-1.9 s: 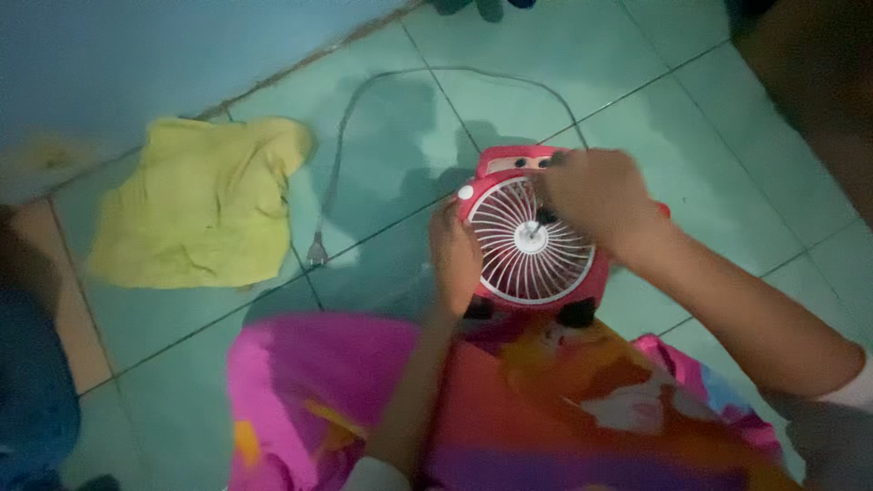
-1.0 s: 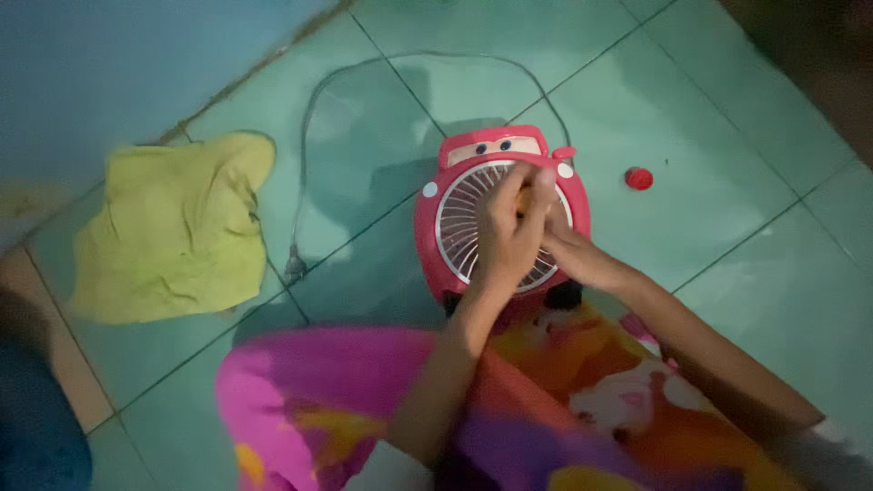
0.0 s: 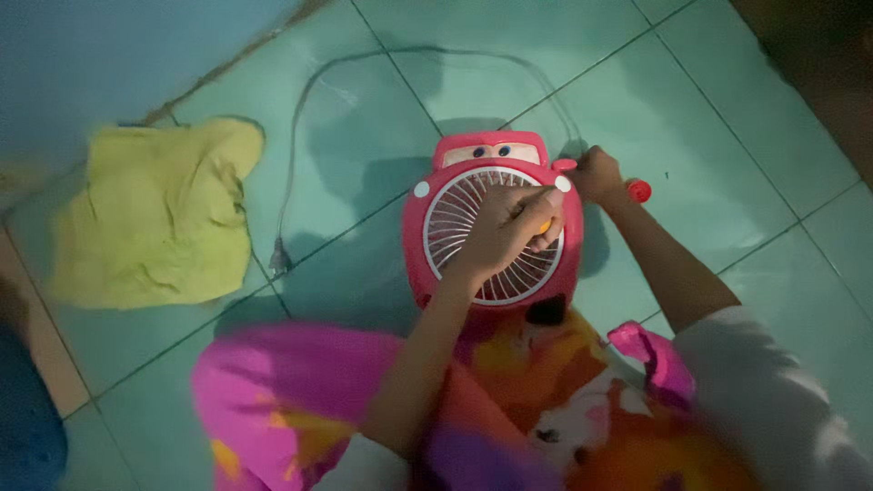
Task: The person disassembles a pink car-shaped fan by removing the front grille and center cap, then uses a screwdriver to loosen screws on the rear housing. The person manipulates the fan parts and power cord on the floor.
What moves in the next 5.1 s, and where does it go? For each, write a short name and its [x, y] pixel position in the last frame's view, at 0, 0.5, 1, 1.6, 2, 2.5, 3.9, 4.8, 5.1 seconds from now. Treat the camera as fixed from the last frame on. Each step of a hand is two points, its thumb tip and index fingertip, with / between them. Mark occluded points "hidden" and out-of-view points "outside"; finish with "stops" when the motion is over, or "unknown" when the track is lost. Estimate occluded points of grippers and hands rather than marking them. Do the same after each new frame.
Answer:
black and orange screwdriver: [537, 225] [522, 225] [502, 213] [507, 227] [497, 195] [502, 213] [478, 213] [536, 210] [517, 224]
gray power cord with plug: [382, 52] [387, 61] [385, 71] stops
left hand: [555, 193]/[544, 235] [533, 190]/[531, 232] [530, 180]/[512, 222] [496, 220]/[507, 199] [528, 200]/[507, 166] [492, 189]/[513, 175] [471, 177]/[465, 156] [561, 217]/[558, 199] [513, 206]/[535, 226]
right hand: [559, 168]/[586, 171] [594, 157]/[602, 125] [520, 235]/[507, 166] [488, 241]/[513, 215] [558, 194]/[556, 162] [562, 229]/[572, 207] [566, 222]/[579, 198] [564, 226]/[575, 196] [563, 229]/[569, 195]

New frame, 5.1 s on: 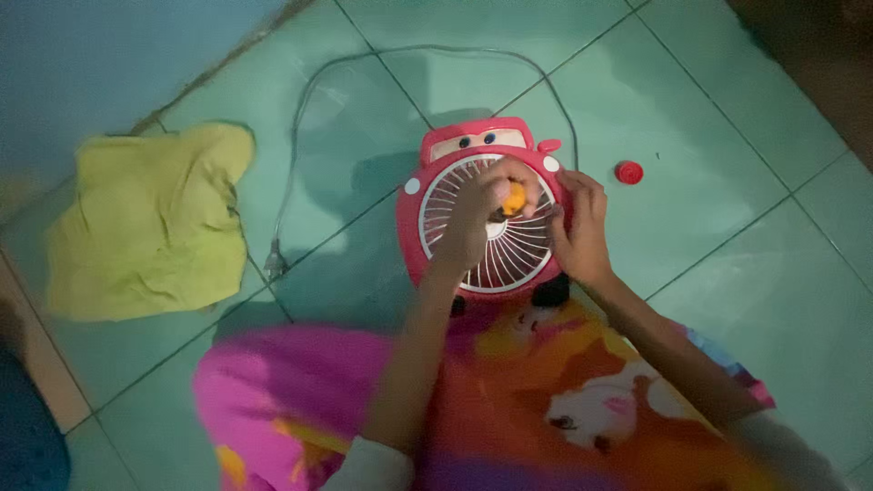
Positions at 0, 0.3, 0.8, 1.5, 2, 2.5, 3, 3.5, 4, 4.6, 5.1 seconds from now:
black and orange screwdriver: [509, 202] [484, 191] [490, 196] [477, 187] [495, 192] [493, 182] [498, 192] [497, 191] [498, 195] [501, 187] [492, 186]
left hand: [504, 183]/[527, 203] [517, 190]/[490, 173] [492, 177]/[516, 162] [496, 178]/[478, 164] [496, 179]/[499, 157] [522, 173]/[483, 153] [493, 178]/[506, 152] [529, 183]/[489, 163] [508, 184]/[512, 164] [485, 158]/[519, 157] [469, 166]/[474, 144]
right hand: [557, 209]/[563, 175] [558, 209]/[565, 175] [555, 207]/[566, 177] [559, 211]/[570, 178] [558, 210]/[578, 179] [560, 210]/[568, 184] [559, 213]/[579, 179] [559, 212]/[567, 186] [560, 212]/[573, 184] [541, 174]/[551, 129] [496, 207]/[492, 159]

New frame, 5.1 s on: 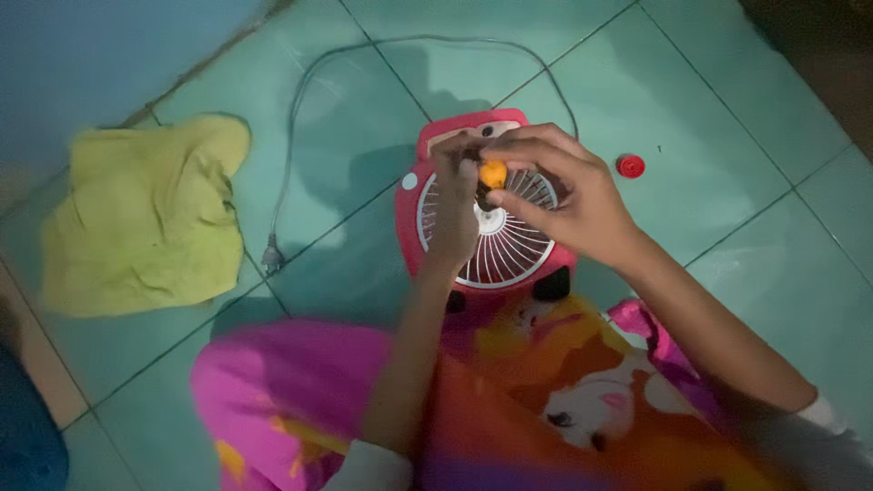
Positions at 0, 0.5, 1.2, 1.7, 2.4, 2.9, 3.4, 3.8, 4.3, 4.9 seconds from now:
black and orange screwdriver: [491, 181] [496, 195] [501, 176] [517, 185] [493, 177] [513, 179] [478, 190] [488, 190] [492, 179] [492, 182]
left hand: [468, 161]/[473, 139] [511, 225]/[472, 179] [502, 205]/[494, 162] [525, 209]/[497, 168] [505, 197]/[495, 154] [515, 210]/[495, 163] [480, 217]/[473, 179] [512, 216]/[483, 166] [504, 199]/[490, 164] [521, 213]/[479, 166]
right hand: [495, 203]/[491, 154] [491, 219]/[498, 174] [508, 190]/[489, 154] [485, 184]/[533, 152] [500, 187]/[488, 150] [483, 196]/[517, 154] [496, 204]/[471, 174] [481, 211]/[498, 168] [512, 178]/[474, 163] [492, 196]/[491, 152]

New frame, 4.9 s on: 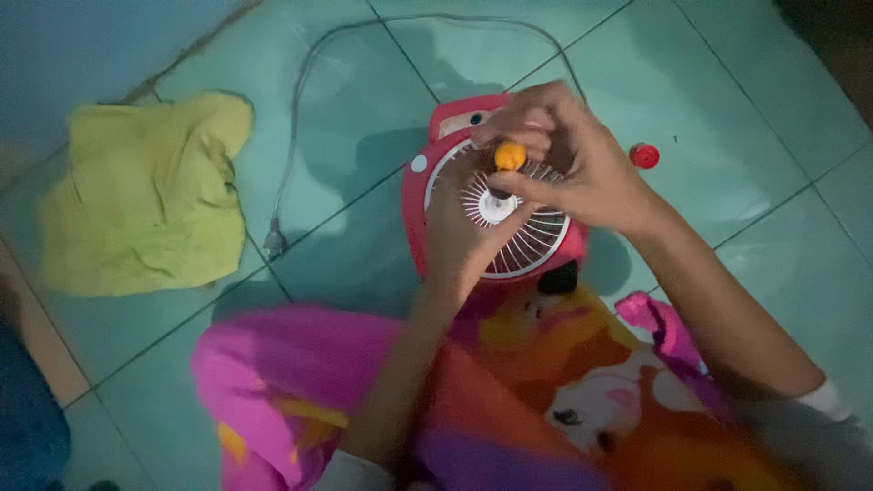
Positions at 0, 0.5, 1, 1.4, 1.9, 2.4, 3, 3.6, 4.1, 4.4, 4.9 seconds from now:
black and orange screwdriver: [506, 168] [515, 177] [500, 182] [522, 181] [515, 194] [515, 182] [514, 193] [518, 183] [515, 203] [521, 195] [501, 195]
left hand: [535, 202]/[491, 152] [511, 203]/[486, 174] [510, 204]/[495, 158] [532, 195]/[507, 164] [527, 220]/[537, 182] [531, 201]/[514, 154] [531, 226]/[504, 143] [525, 212]/[499, 160] [538, 235]/[494, 178] [527, 217]/[489, 185] [532, 220]/[491, 181]
right hand: [507, 182]/[507, 136] [484, 200]/[498, 147] [507, 208]/[502, 150] [490, 198]/[530, 164] [536, 216]/[502, 179] [487, 201]/[514, 154] [521, 218]/[533, 160] [519, 185]/[508, 144] [507, 219]/[536, 186] [499, 214]/[500, 200] [519, 207]/[493, 182]

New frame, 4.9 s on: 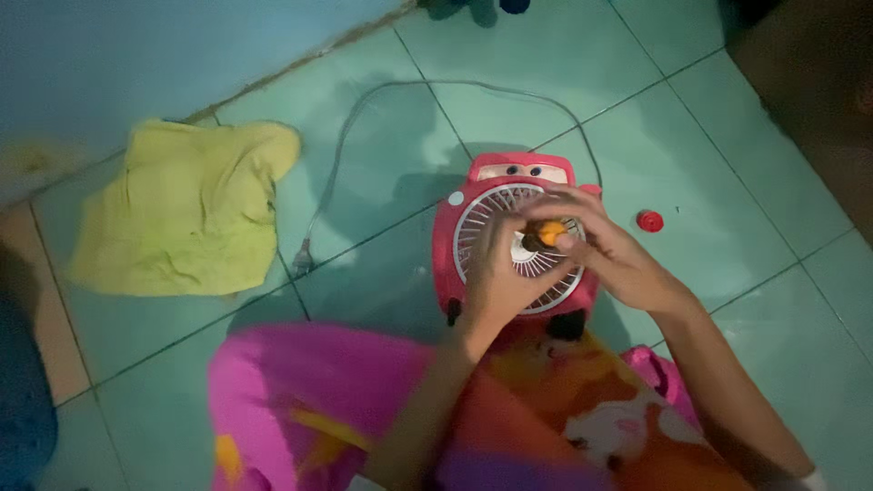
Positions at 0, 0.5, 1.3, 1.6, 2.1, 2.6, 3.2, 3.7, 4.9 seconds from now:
black and orange screwdriver: [540, 236] [542, 237] [566, 235] [544, 228] [571, 232] [577, 234] [585, 214] [563, 212] [581, 222]
left hand: [564, 262]/[531, 223] [544, 254]/[538, 219] [552, 254]/[518, 229] [535, 247]/[520, 224] [547, 258]/[533, 215] [539, 244]/[513, 225] [563, 259]/[535, 223] [546, 240]/[538, 216] [540, 250]/[527, 216]
right hand: [560, 247]/[536, 224] [524, 261]/[512, 238] [531, 238]/[538, 240] [543, 249]/[517, 216] [530, 255]/[560, 207] [526, 253]/[542, 231] [542, 237]/[578, 207] [570, 241]/[535, 187] [552, 257]/[547, 205]

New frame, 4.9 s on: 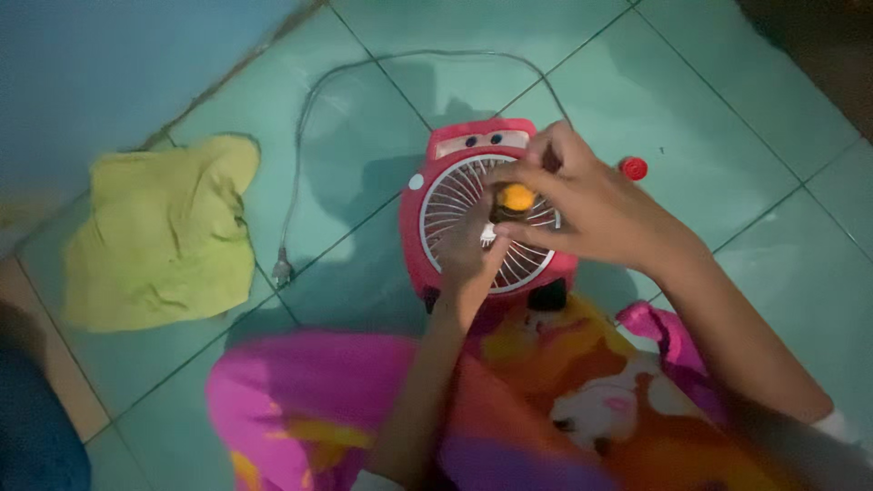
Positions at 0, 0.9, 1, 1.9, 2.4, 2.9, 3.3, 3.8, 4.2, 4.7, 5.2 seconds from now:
black and orange screwdriver: [511, 202] [625, 219] stops
round red center cap: [633, 168] [633, 168] [633, 168] [633, 168] [634, 176] [512, 210] [484, 223] [481, 221] [489, 218] [494, 215] [496, 213]
left hand: [511, 225]/[491, 191] [493, 220]/[474, 174] [494, 224]/[483, 185] [487, 217]/[486, 184] [479, 217]/[483, 186] [470, 215]/[477, 181] [476, 217]/[473, 193] [462, 216]/[472, 196] [492, 246]/[501, 218] [491, 240]/[495, 215] [493, 243]/[494, 208]
right hand: [507, 236]/[496, 181] [624, 210]/[616, 222] [609, 216]/[610, 216] [630, 184]/[652, 152] [618, 187]/[635, 159] [526, 232]/[518, 192] [508, 243]/[491, 209] [507, 244]/[492, 206] [505, 235]/[503, 201] [508, 234]/[495, 199] [505, 235]/[507, 209]

